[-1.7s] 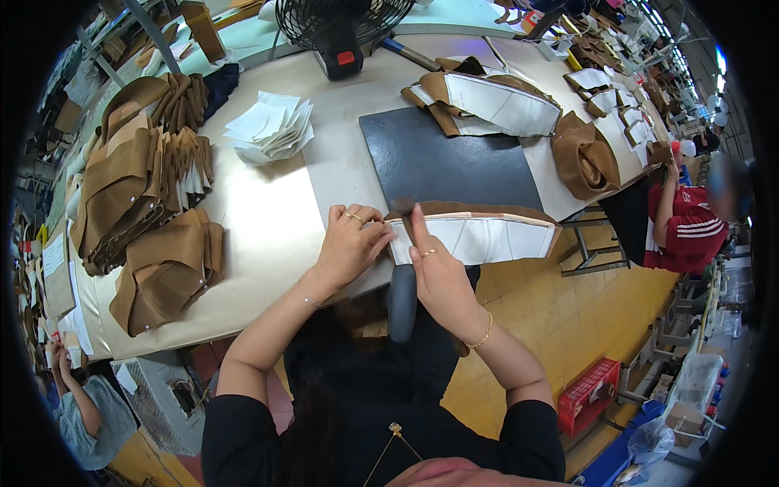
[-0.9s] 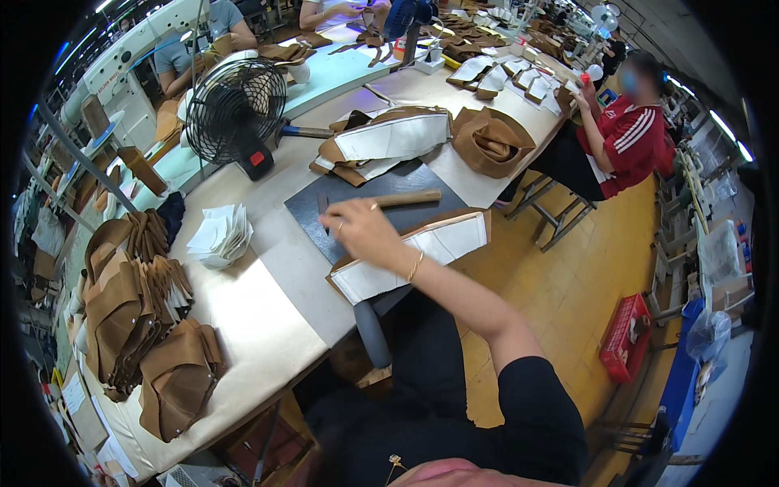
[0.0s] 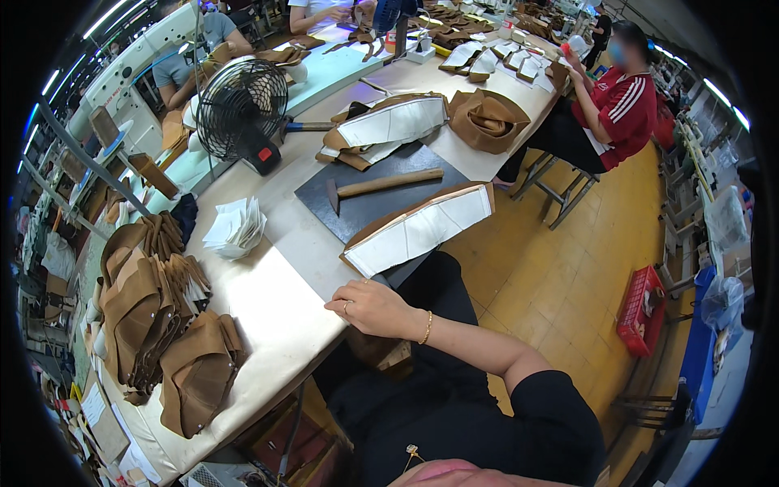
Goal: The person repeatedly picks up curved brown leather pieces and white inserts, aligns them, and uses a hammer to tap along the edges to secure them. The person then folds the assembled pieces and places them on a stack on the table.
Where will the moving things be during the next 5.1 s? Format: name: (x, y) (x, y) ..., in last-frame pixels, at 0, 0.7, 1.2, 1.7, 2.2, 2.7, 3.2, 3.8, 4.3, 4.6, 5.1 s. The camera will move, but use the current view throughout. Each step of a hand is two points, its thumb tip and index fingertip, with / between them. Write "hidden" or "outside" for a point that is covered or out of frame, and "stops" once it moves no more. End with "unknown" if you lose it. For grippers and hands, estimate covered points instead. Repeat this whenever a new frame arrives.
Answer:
brown leather shoe upper with white lining: (420, 229) (420, 229) (420, 229) (420, 229) (383, 152) (361, 228) stops
white insert piece: hidden (258, 298) (447, 240) (493, 237) (494, 236) (428, 264) (191, 403) (188, 458) (189, 483) (192, 482) outside
left hand: (185, 468)/(182, 472) (245, 321)/(233, 296) (385, 255)/(389, 242) (425, 239)/(439, 243) (306, 136)/(319, 125) (334, 260)/(298, 244) (188, 415)/(174, 395) outside (192, 484)/(191, 485) (191, 482)/outside outside
right hand: (341, 312)/(333, 307) (338, 312)/(322, 315) (438, 245)/(432, 240) (487, 236)/(486, 230) (489, 235)/(486, 226) (438, 262)/(427, 252) (367, 319)/(359, 305) (360, 321)/(361, 317) (362, 324)/(363, 320) (367, 319)/(362, 313) (371, 317)/(367, 313)

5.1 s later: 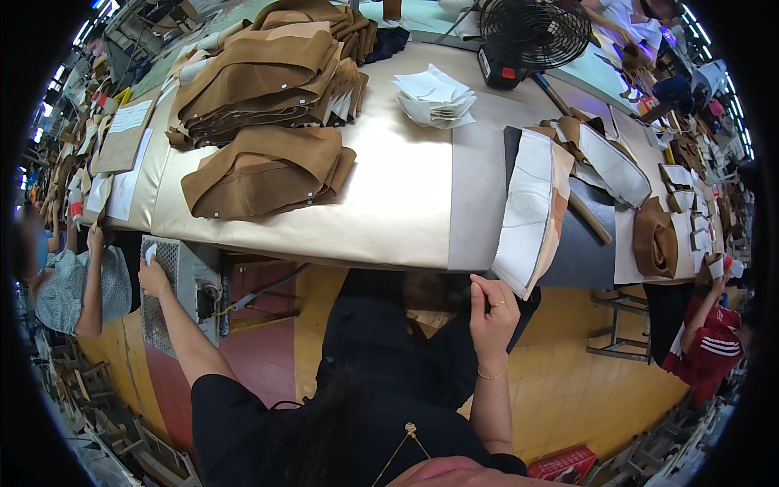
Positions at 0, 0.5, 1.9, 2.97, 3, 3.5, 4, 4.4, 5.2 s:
wooden-handled hammer: (581, 208) (581, 208) (581, 208) (581, 208) (581, 208) (581, 208) (574, 185) (632, 285) (623, 259)
brown leather shoe upper with white lining: (532, 209) (532, 209) (527, 222) (432, 175) stops
brown leather shoe upper with white lining: (611, 162) (611, 162) (611, 162) (555, 277) (546, 278) (530, 255) (517, 253) (525, 259) (526, 257)
white insert piece: (151, 254) (153, 264) (170, 280) stops
left hand: (151, 255)/(144, 259) (159, 261)/(145, 269) (513, 183)/(519, 187) (576, 266)/(566, 242) (563, 272)/(547, 255) (518, 230)/(503, 221) (568, 250)/(565, 235) (578, 245)/(577, 236) (589, 244)/(590, 235)
right hand: (474, 284)/(475, 277) (471, 283)/(473, 277) (628, 197)/(633, 192) (593, 258)/(596, 247) (585, 269)/(582, 252) (600, 255)/(600, 259) (561, 191)/(569, 183) (605, 289)/(614, 280) (604, 272)/(614, 254)

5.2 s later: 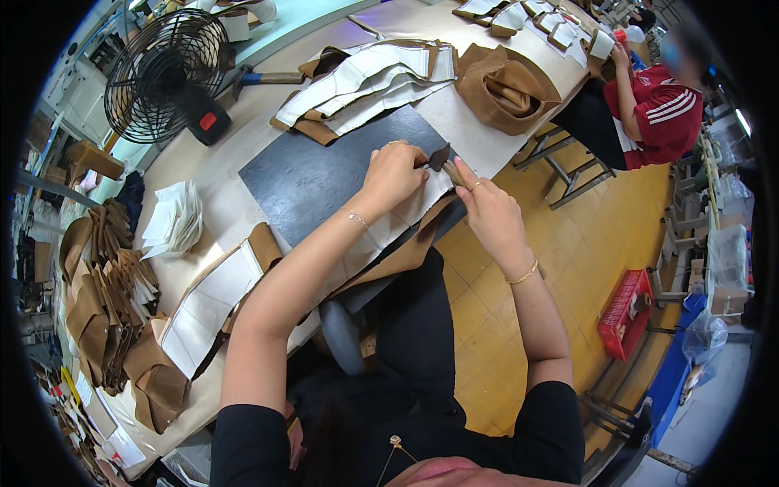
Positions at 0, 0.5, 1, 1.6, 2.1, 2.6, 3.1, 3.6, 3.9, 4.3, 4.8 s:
wooden-handled hammer: (454, 174) (466, 150) (458, 170) (438, 184) (420, 185) (410, 194) (402, 214) (390, 220) (376, 228) (359, 237) (346, 244)
left hand: (426, 173)/(422, 160) (427, 172)/(418, 173) (413, 173)/(410, 175) (406, 184)/(405, 174) (390, 194)/(389, 186) (386, 202)/(385, 191) (373, 205)/(371, 194) (362, 213)/(361, 205) (358, 219)/(355, 210) (354, 228)/(355, 221) (347, 235)/(346, 225)
right hand: (462, 189)/(458, 160) (468, 177)/(465, 143) (457, 184)/(453, 153) (448, 193)/(441, 162) (438, 195)/(429, 163) (429, 207)/(420, 174) (424, 216)/(413, 185) (416, 217)/(404, 184) (407, 221)/(394, 190) (396, 227)/(381, 193) (394, 227)/(376, 192)

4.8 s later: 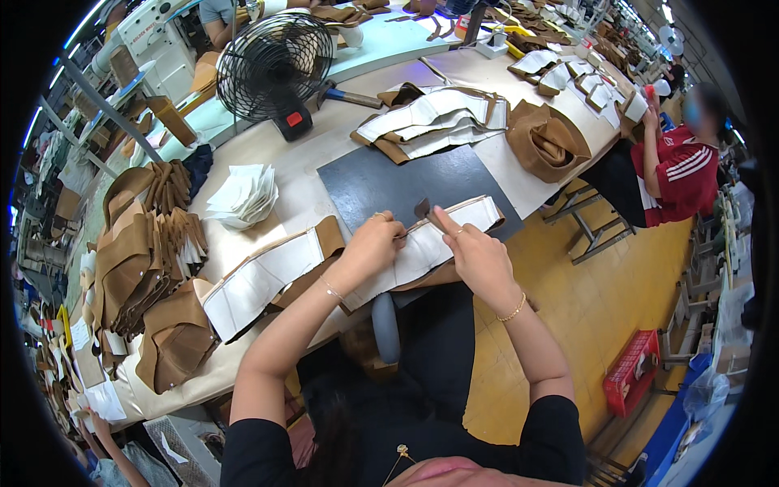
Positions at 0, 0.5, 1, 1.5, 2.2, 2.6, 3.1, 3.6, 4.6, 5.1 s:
wooden-handled hammer: (436, 222) (435, 215) (419, 240) (426, 220) (432, 232) (424, 239) (410, 239) (395, 235) (410, 237) (387, 256)
brown leather shoe upper with white lining: (420, 251) (421, 252) (416, 258) (421, 251) (432, 247) (428, 250) (428, 247) (441, 235) (453, 236) (446, 244)
left hand: (401, 243)/(401, 235) (399, 246)/(396, 237) (391, 248)/(390, 240) (394, 242)/(390, 238) (404, 237)/(404, 228) (394, 244)/(393, 236) (383, 253)/(382, 247) (374, 254)/(375, 247) (385, 251)/(380, 247) (313, 307)/(310, 298)
right hand: (447, 238)/(438, 207) (439, 240)/(433, 206) (434, 253)/(424, 224) (441, 235)/(433, 201) (444, 247)/(437, 219) (438, 252)/(430, 223) (428, 252)/(417, 219) (417, 250)/(405, 216) (430, 248)/(418, 217) (412, 260)/(394, 233)

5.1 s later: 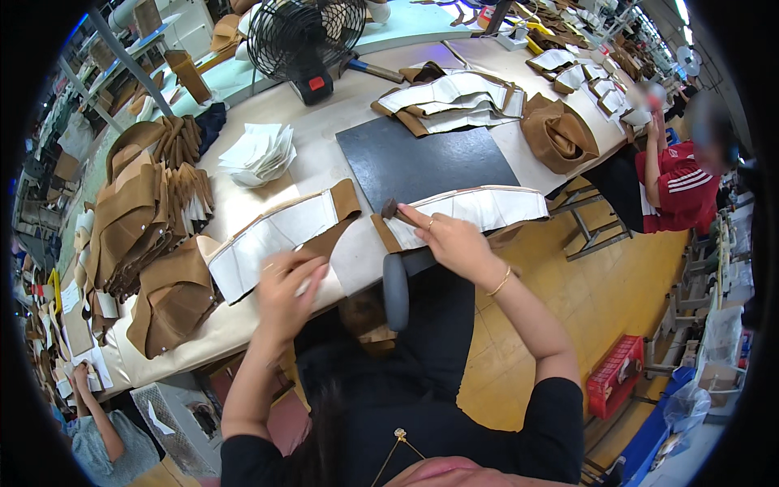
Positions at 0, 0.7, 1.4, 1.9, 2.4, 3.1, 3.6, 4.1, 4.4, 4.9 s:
wooden-handled hammer: (408, 219) (443, 147) (434, 151) stops
brown leather shoe upper with white lining: (279, 237) (279, 237) (279, 237) (279, 237) (279, 237) (182, 205) (345, 268) stops
white insert piece: (159, 420) hidden hidden (176, 285) (404, 272) (423, 289) (385, 322) (380, 321) stops
left hand: (321, 271)/(319, 261) (133, 420)/(128, 430) (143, 425)/(141, 430) (179, 283)/(176, 266) (295, 275)/(316, 261) (118, 243)/(132, 213) (312, 290)/(359, 275) (352, 308)/(369, 287) (372, 313)/(370, 290) (372, 313)/(370, 291)
right hand: (423, 231)/(408, 202) (414, 154)/(408, 137) (378, 197)/(374, 189) (337, 293)/(329, 263) (406, 257)/(405, 254) (413, 268)/(418, 259) (385, 306)/(399, 298) (385, 306)/(398, 300) stops

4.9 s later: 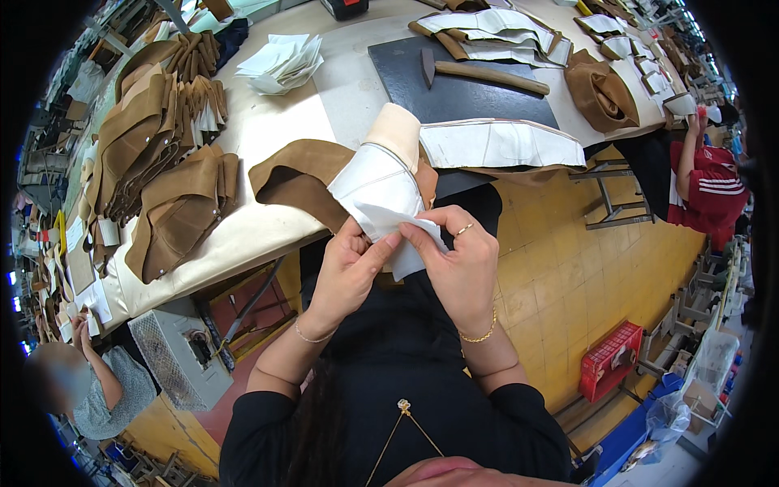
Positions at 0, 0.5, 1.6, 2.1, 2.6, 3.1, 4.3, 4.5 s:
brown leather shoe upper with white lining: (369, 177) (372, 176) (351, 181) (347, 181) (358, 224) (304, 289) (350, 311) (345, 188)
white insert piece: (399, 234) (396, 240) (365, 239) (364, 237) (361, 261) (346, 276) (375, 277) (368, 165)
left hand: (392, 232)/(392, 208) (386, 240)/(382, 212) (372, 241)/(365, 215) (385, 232)/(371, 207) (371, 275)/(376, 240) (342, 284)/(330, 280) (363, 271)/(343, 271) (323, 150)/(317, 137)
right hand: (407, 227)/(424, 224) (398, 228)/(423, 211) (399, 215)/(410, 220) (400, 218)/(410, 224) (401, 237)/(406, 166) (353, 277)/(369, 229) (399, 232)/(407, 222) (421, 145)/(438, 129)

